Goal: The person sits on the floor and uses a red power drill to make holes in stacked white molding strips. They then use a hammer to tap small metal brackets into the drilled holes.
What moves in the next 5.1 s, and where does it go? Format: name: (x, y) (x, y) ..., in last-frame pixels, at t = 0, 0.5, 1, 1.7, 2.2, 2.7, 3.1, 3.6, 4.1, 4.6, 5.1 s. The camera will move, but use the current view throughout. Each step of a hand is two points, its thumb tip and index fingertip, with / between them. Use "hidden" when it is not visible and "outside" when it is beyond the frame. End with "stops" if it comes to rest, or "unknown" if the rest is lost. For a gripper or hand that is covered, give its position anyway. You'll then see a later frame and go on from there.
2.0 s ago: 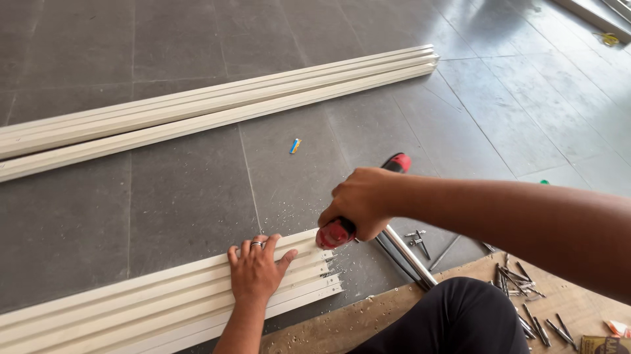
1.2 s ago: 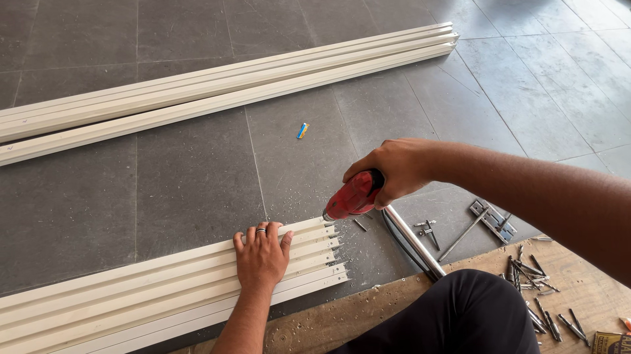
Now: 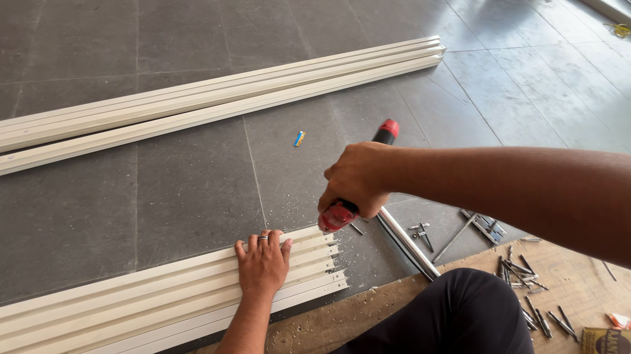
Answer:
red power drill: (345, 206) (359, 190) (488, 226) (496, 278) (481, 268) stops
bundle of white strips with drilled ends: (175, 295) (175, 295) (175, 295) (175, 295) (175, 295) (59, 330) (50, 287) (129, 215) stops
bundle of white strips with pen marks: (225, 97) (225, 97) (225, 97) (225, 97) (225, 97) (225, 97) (225, 97) (225, 97) (236, 74) (247, 67) (125, 148)
left hand: (289, 242)/(277, 236) (288, 243)/(275, 238) (281, 242)/(265, 226) (244, 312)/(219, 253) (204, 327)/(228, 257) (201, 323)/(225, 254) (195, 280)/(201, 217) (180, 155)/(156, 115) (226, 124)/(217, 72) (220, 114)/(211, 72) (165, 202)/(163, 150)
right hand: (370, 203)/(325, 215) (385, 200)/(346, 189) (495, 255)/(494, 220) (495, 278)/(505, 249) (318, 316)/(297, 245) (293, 295)/(257, 239) (272, 247)/(228, 198) (231, 144)/(241, 111) (274, 128)/(289, 98) (273, 125)/(291, 100) (308, 152)/(321, 108)

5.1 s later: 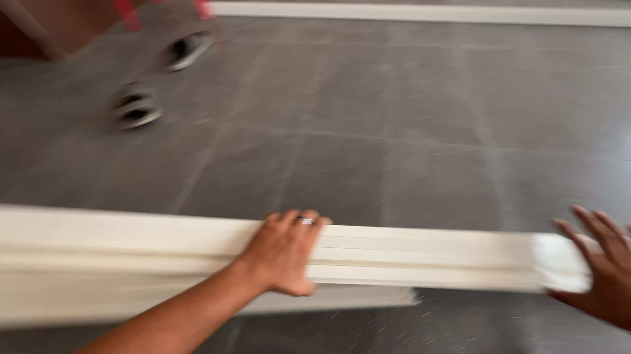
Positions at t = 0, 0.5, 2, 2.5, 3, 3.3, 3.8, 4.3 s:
bundle of white strips with pen marks: (286, 251) (242, 331) (264, 339) (275, 319) (267, 336) (263, 327) stops
left hand: (303, 284)/(319, 219) outside/(293, 295) outside/(246, 312) outside/(206, 295) outside/(369, 339) outside/(373, 337) outside/(372, 333) outside/(375, 334)
right hand: (497, 268)/(544, 216) (438, 277)/(469, 223) outside/(283, 333) outside outside outside outside outside/(543, 353)

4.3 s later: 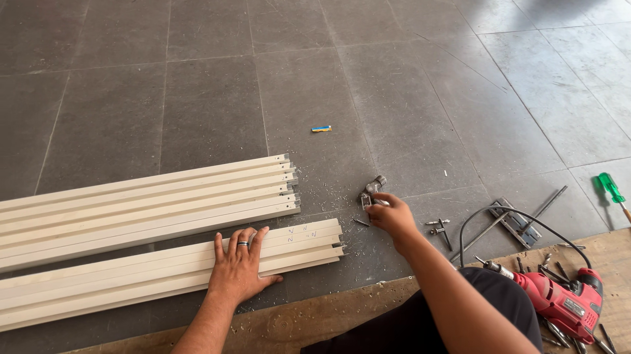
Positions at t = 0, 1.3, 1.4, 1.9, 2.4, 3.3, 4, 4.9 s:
bundle of white strips with pen marks: (172, 273) (172, 273) (172, 273) (172, 273) (172, 273) (166, 273) (160, 277) (162, 285)
small white metal bracket: (367, 201) (289, 225) (289, 226) (293, 221) (296, 221) (284, 225) (280, 229) (280, 241)
short metal drill bit: (361, 222) (356, 220) (353, 221) (520, 250) hidden hidden hidden hidden
left hand: (281, 285)/(263, 229) (300, 232)/(292, 222) (301, 233)/(292, 222) (304, 230)/(296, 218) (305, 232)/(295, 220) (292, 229)/(283, 221) (291, 232)/(278, 228) (286, 248)/(273, 240)
right hand: (369, 208)/(374, 195) (370, 222)/(373, 219) (363, 220)/(364, 218) (529, 263)/(539, 266) (354, 228)/(355, 225) (314, 225)/(321, 216) (329, 235)/(327, 233) (313, 239)/(315, 241)

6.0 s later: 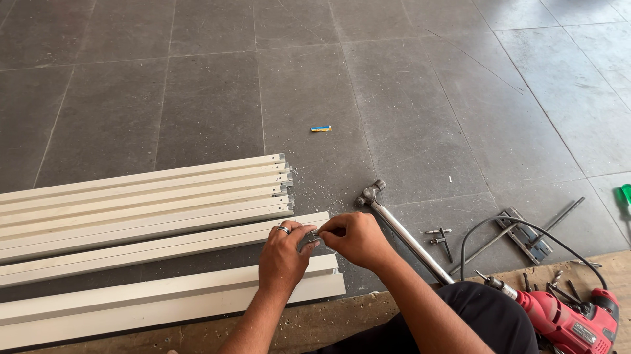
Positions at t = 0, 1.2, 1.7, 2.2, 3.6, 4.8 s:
ball-peen hammer with metal handle: (400, 232) (400, 232) (400, 232) (397, 227) (374, 185) (358, 194)
right hand: (325, 236)/(324, 231) (332, 234)/(336, 229) (358, 214)/(360, 207) (379, 211)/(388, 203) (364, 195)/(365, 183) (351, 208)/(359, 201)

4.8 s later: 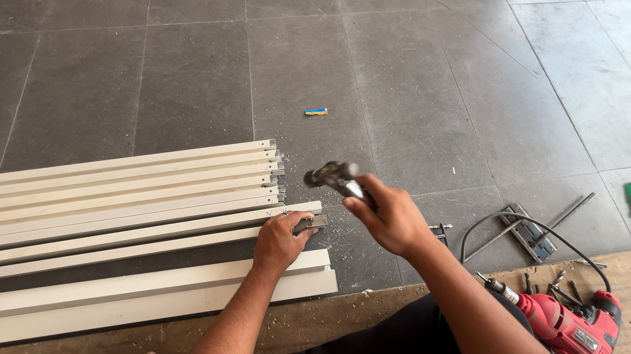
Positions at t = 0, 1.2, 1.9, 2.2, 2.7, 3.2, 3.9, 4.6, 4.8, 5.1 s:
bundle of white strips with pen marks: (166, 267) (166, 267) (166, 267) (166, 267) (166, 267) (166, 267) (166, 267) (166, 267) (155, 264) (150, 265)
ball-peen hammer with metal handle: (355, 193) (363, 184) (359, 185) (359, 186) (356, 188) (345, 191) (387, 200) (396, 218) stops
small white metal bracket: (314, 222) (302, 208) (309, 206) (309, 206) (310, 205) (310, 206) (296, 190) (351, 219) (374, 229) (374, 229)
left hand: (315, 232)/(311, 217) (303, 219)/(296, 205) (310, 218)/(304, 202) (310, 218)/(303, 203) (311, 218)/(303, 202) (311, 219)/(304, 204) (300, 201)/(291, 187) (305, 250)/(297, 235) (296, 272)/(290, 250) (291, 256)/(285, 245)
right hand: (349, 203)/(357, 194) (349, 189)/(364, 177) (347, 191)/(359, 178) (346, 193)/(359, 180) (343, 195)/(356, 182) (333, 203)/(343, 180) (367, 193)/(382, 183) (340, 233)/(345, 212) (337, 280)/(347, 257) (322, 270)/(341, 255)

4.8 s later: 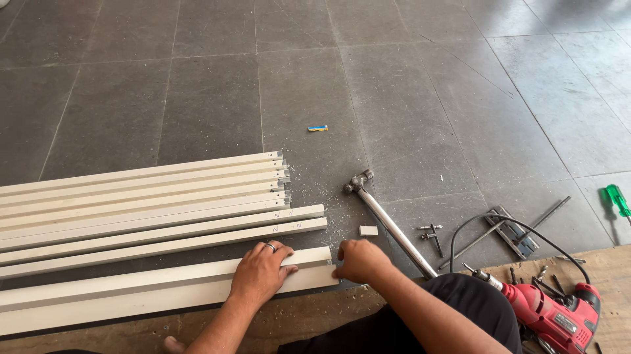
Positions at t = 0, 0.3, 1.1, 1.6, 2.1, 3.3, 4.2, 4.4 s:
left hand: (297, 269)/(291, 250) (292, 255)/(286, 246) (297, 268)/(288, 250) (297, 259)/(290, 266) (303, 255)/(284, 252) (284, 243)/(276, 231) (279, 284)/(276, 222) (270, 280)/(273, 222)
right hand: (334, 277)/(342, 257) (320, 270)/(337, 257) (323, 264)/(330, 245) (325, 252)/(334, 266) (331, 245)/(342, 272) (321, 224)/(333, 241) (314, 273)/(308, 217) (352, 243)/(351, 212)

